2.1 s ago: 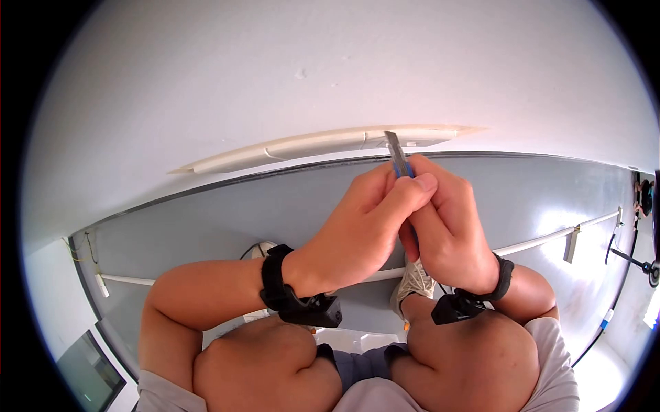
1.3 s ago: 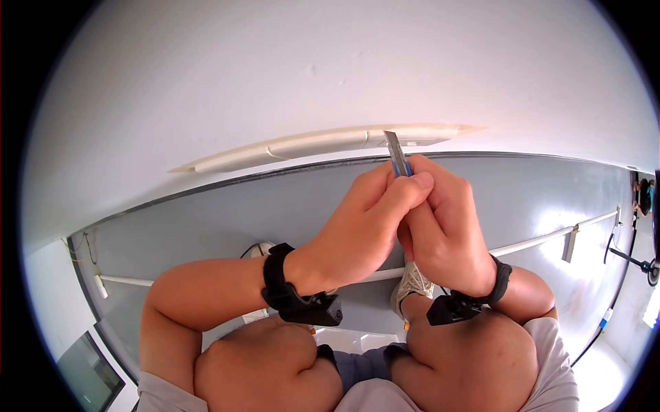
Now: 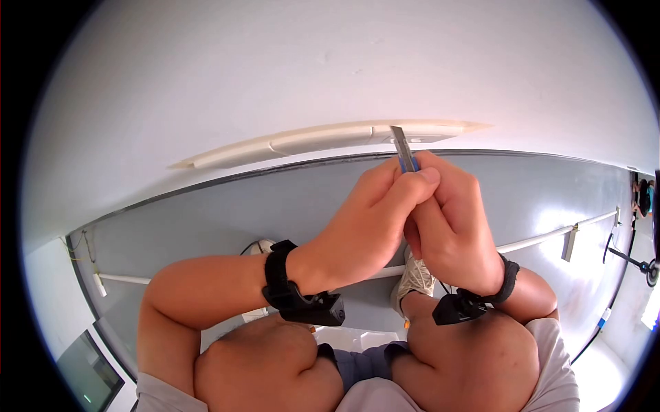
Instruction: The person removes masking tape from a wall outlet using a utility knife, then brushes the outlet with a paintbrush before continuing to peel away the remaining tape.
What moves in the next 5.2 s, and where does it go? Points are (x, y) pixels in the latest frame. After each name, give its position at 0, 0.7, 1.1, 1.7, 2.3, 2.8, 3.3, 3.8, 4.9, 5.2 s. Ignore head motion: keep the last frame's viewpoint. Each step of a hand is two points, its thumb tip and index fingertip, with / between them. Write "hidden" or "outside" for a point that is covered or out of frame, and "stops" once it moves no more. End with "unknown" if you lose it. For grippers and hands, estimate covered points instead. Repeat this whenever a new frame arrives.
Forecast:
left hand: (433, 167)/(442, 196) (433, 166)/(442, 198) (425, 166)/(441, 192) (430, 167)/(439, 199) (425, 166)/(434, 199) (424, 167)/(436, 199) (418, 164)/(431, 194) (419, 169)/(430, 193) (416, 168)/(429, 193) (413, 169)/(427, 199)
right hand: (414, 184)/(408, 198) (414, 175)/(400, 191) (408, 185)/(405, 199) (409, 183)/(400, 195) stops

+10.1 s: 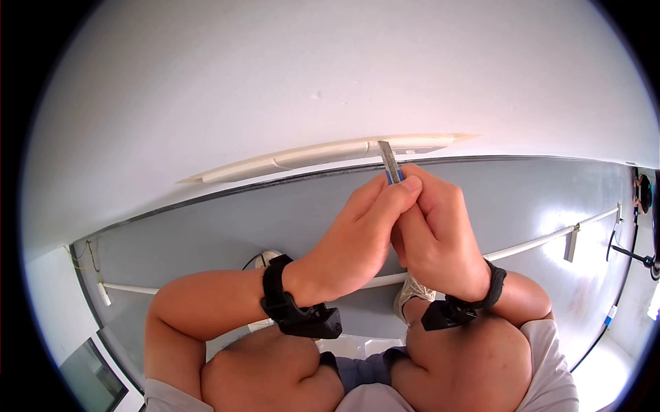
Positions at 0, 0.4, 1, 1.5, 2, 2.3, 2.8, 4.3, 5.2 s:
blue utility knife: (395, 177) (395, 179) (391, 178) (391, 177) (390, 200) (395, 202) (413, 231) (376, 216) (409, 243)
left hand: (408, 178)/(421, 204) (409, 180)/(419, 205) (406, 180)/(421, 209) (404, 179)/(416, 204) (390, 197)/(413, 221) (395, 237)/(415, 254) (395, 301)/(391, 299) (264, 291)/(251, 287) (282, 300)/(272, 289)
right hand: (402, 186)/(394, 209) (400, 187)/(397, 213) (398, 188)/(393, 211) (399, 191)/(394, 211) (398, 213)/(399, 217) (403, 212)/(401, 214) (431, 241)/(427, 239) (397, 225)/(395, 204) (418, 247)/(425, 235)

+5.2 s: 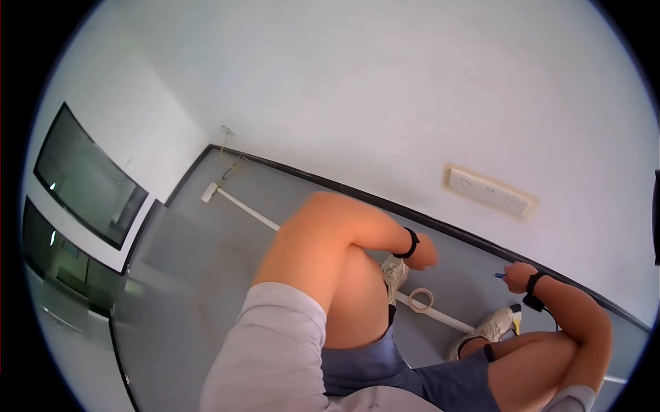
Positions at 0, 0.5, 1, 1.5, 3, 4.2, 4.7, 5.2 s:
blue utility knife: (501, 275) (503, 270) (497, 263) (495, 270) stops
left hand: (421, 265)/(418, 258) (425, 269)/(422, 261) (408, 266)/(407, 257) (415, 266)/(411, 258) (426, 264)/(420, 261) (446, 251)/(437, 252) (448, 242)/(438, 245) (454, 198)/(448, 214)
right hand: (506, 277)/(511, 275) (513, 276)/(515, 277) (501, 271)/(508, 272) (501, 281)/(505, 281) (493, 274)/(497, 270) (493, 282)/(495, 283) stops

